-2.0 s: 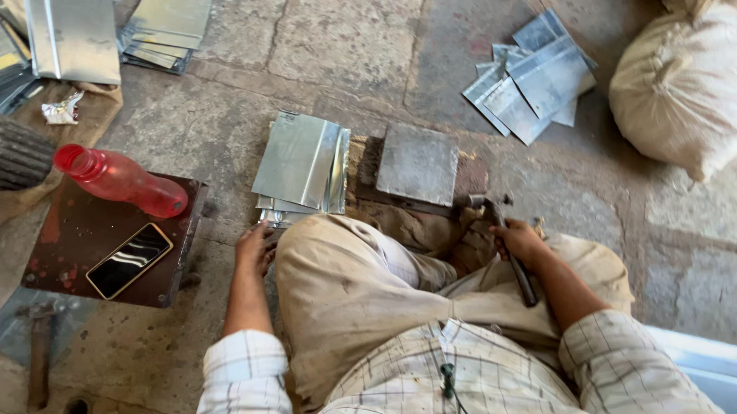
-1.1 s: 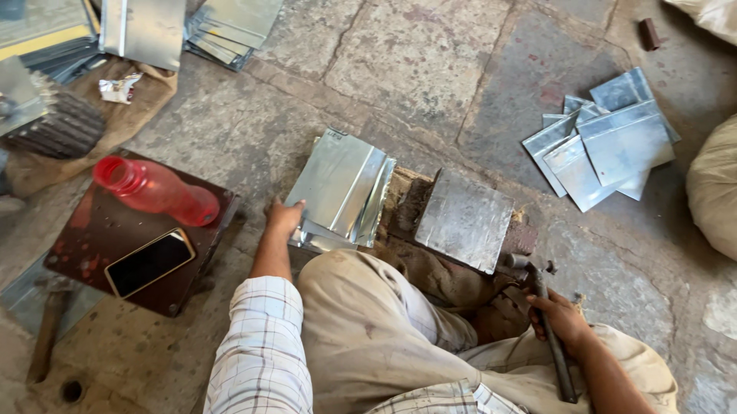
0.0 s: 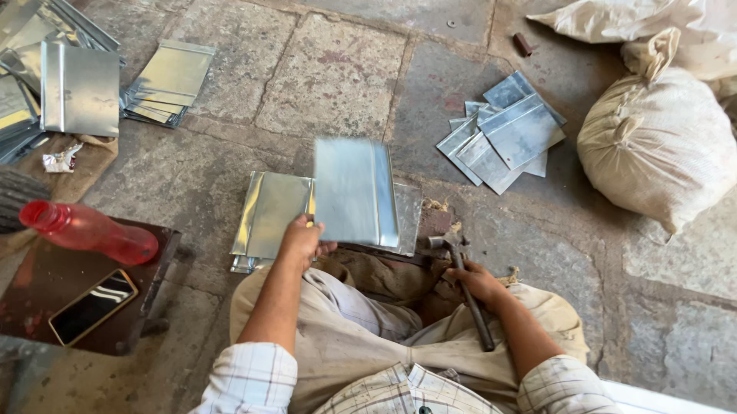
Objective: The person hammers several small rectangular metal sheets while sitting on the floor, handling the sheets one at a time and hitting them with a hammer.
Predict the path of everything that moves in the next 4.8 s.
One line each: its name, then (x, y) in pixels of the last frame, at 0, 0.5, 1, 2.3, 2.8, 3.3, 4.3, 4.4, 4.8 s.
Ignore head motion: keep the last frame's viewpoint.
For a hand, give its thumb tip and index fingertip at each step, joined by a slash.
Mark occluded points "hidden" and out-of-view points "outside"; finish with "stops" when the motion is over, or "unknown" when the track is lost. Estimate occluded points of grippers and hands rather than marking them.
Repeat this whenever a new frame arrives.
hammer with dark handle: (465, 284) (462, 273) (733, 280) (453, 232) (669, 327) (711, 205) (503, 261) (425, 249) outside
ridged rectangular metal sheet: (355, 192) (371, 210) (357, 200) (354, 195) (359, 203) (360, 206) (361, 213) (360, 213) (358, 219)
left hand: (322, 225)/(323, 221) (360, 223)/(335, 241) (339, 212)/(322, 211) (337, 206)/(313, 192) (340, 215)/(321, 200) (338, 216)/(318, 200) (336, 223)/(322, 208) (338, 220)/(323, 202) (334, 220)/(314, 212)
right hand: (447, 269)/(449, 272) (452, 270)/(451, 279) (638, 259)/(627, 247) (452, 252)/(452, 255) (552, 278)/(546, 257) (686, 240)/(641, 209) (474, 275)/(459, 261) (432, 259)/(437, 259) (677, 272)/(641, 230)

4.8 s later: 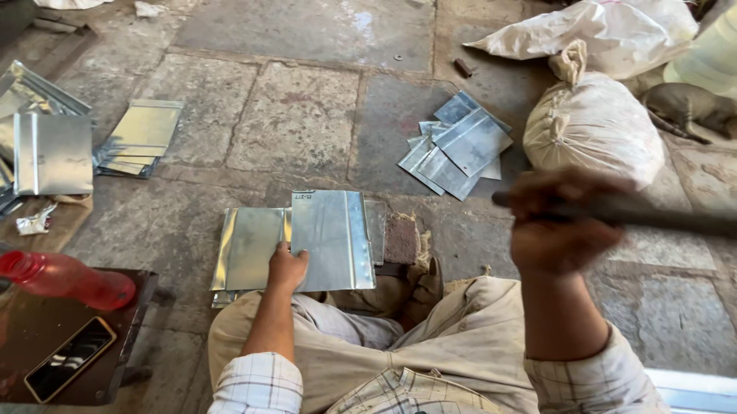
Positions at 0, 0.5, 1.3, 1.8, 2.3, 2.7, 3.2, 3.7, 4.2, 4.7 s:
hammer with dark handle: (656, 215) (427, 211) (453, 190) (416, 253) (642, 223) (411, 237) (572, 273) (578, 175) (407, 221) (409, 248)
right hand: (578, 228)/(548, 198) (434, 230)/(438, 240) (460, 223)/(455, 231) (413, 269)/(415, 262) (603, 219)/(585, 209) (419, 259)/(423, 255) (461, 224)/(456, 228) (496, 196)/(504, 198) (419, 251)/(421, 242) (419, 279)/(425, 263)

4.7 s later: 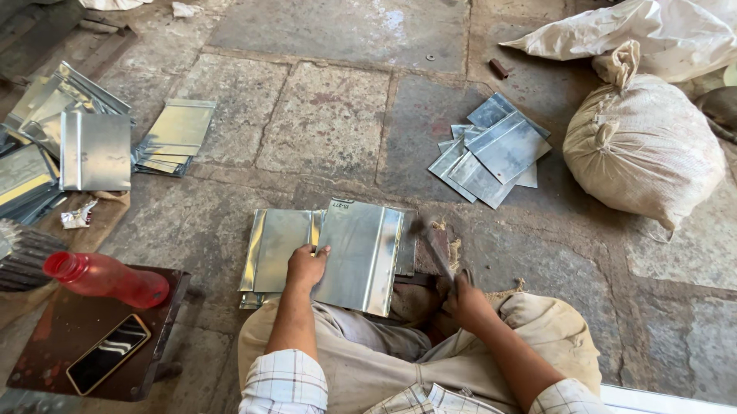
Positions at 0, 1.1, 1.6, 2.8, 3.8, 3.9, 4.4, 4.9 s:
hammer with dark handle: (439, 258) (460, 259) (550, 212) (421, 275) (510, 197) (639, 218) (443, 224) (426, 270)
ridged rectangular metal sheet: (358, 256) (367, 247) (348, 231) (341, 222) (352, 224) stops
left hand: (329, 245)/(317, 251) (314, 238)/(304, 222) (334, 239)/(312, 247) (330, 233)/(310, 244) (340, 234)/(316, 242) stops
right hand: (449, 290)/(455, 274) (454, 287)/(456, 288) (546, 252)/(517, 256) (443, 292)/(448, 294) (501, 251)/(496, 241) (550, 258)/(531, 238) (458, 254)/(467, 260) (440, 284)/(448, 282)

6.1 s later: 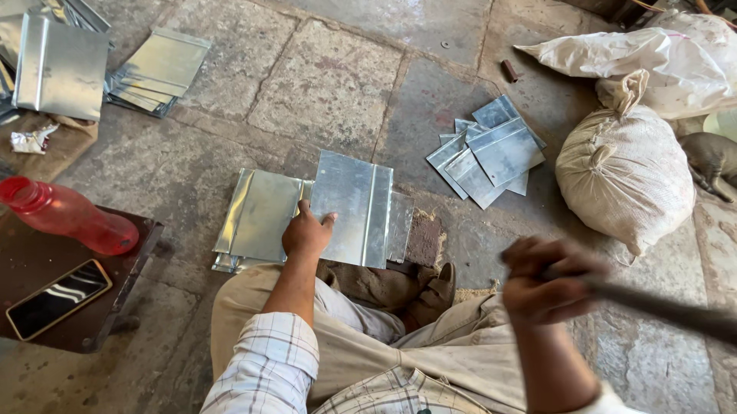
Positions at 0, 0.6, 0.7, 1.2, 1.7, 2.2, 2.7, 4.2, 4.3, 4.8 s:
hammer with dark handle: (651, 304) (622, 205) (663, 304) (488, 189) (419, 245) (498, 262) (681, 209) (669, 213) (665, 283) (501, 182)
ridged rectangular metal sheet: (349, 209) (351, 210) (352, 210) (353, 212) (355, 213) (356, 215) (357, 224) stops
right hand: (535, 274)/(525, 261) (542, 248)/(537, 238) (570, 288)/(559, 268) (486, 242)/(480, 243) (428, 272)/(431, 269) (458, 266)/(455, 263) (626, 234)/(606, 234) (608, 231)/(579, 215) (624, 267)/(595, 245) (494, 219)/(486, 228)

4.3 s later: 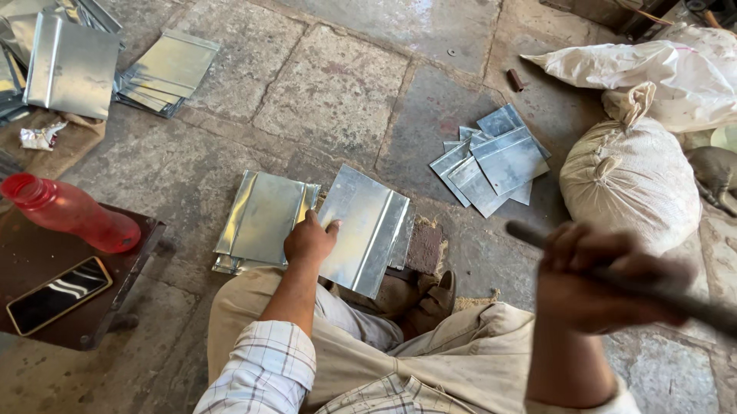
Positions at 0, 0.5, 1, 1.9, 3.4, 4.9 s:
hammer with dark handle: (668, 299) (503, 191) (420, 250) (512, 184) (575, 181) (603, 224)
ridged rectangular metal sheet: (360, 230) (357, 230) (358, 236) (354, 234) (351, 239) (349, 245)
right hand: (626, 281)/(597, 258) (495, 228)/(488, 237) (422, 260)/(427, 269) (495, 227)/(489, 236) (544, 217)/(521, 215) (553, 242)/(520, 223)

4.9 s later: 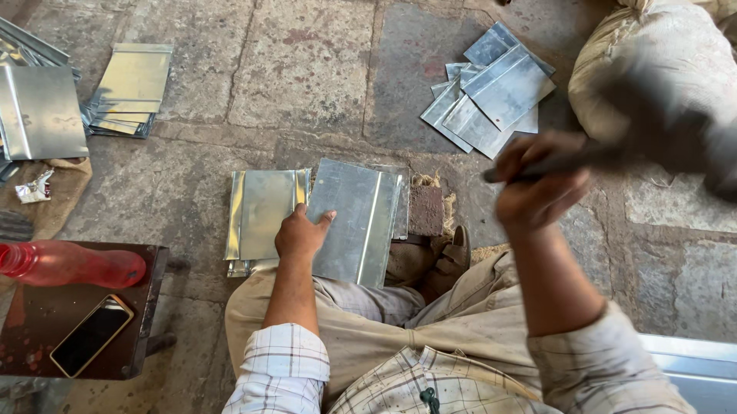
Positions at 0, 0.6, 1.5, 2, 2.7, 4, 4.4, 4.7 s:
hammer with dark handle: (610, 149) (532, 100) (425, 181) (428, 195) (412, 216) (682, 200) (431, 225) (609, 132)
ridged rectangular metal sheet: (352, 223) (353, 222) (353, 219) (350, 207) (341, 201) (334, 190) (335, 190) (340, 189)
left hand: (335, 214)/(302, 207) (335, 213)/(300, 207) (333, 212)/(303, 208) (323, 202)/(309, 208) (312, 197)/(301, 201) (323, 193)/(296, 202) stops
right hand: (553, 184)/(516, 167) (509, 155)/(488, 152) (431, 191)/(433, 194) (436, 212)/(439, 215) (425, 225)/(428, 223) (642, 222)/(633, 215) (433, 241)/(438, 246) (574, 209)/(558, 187)

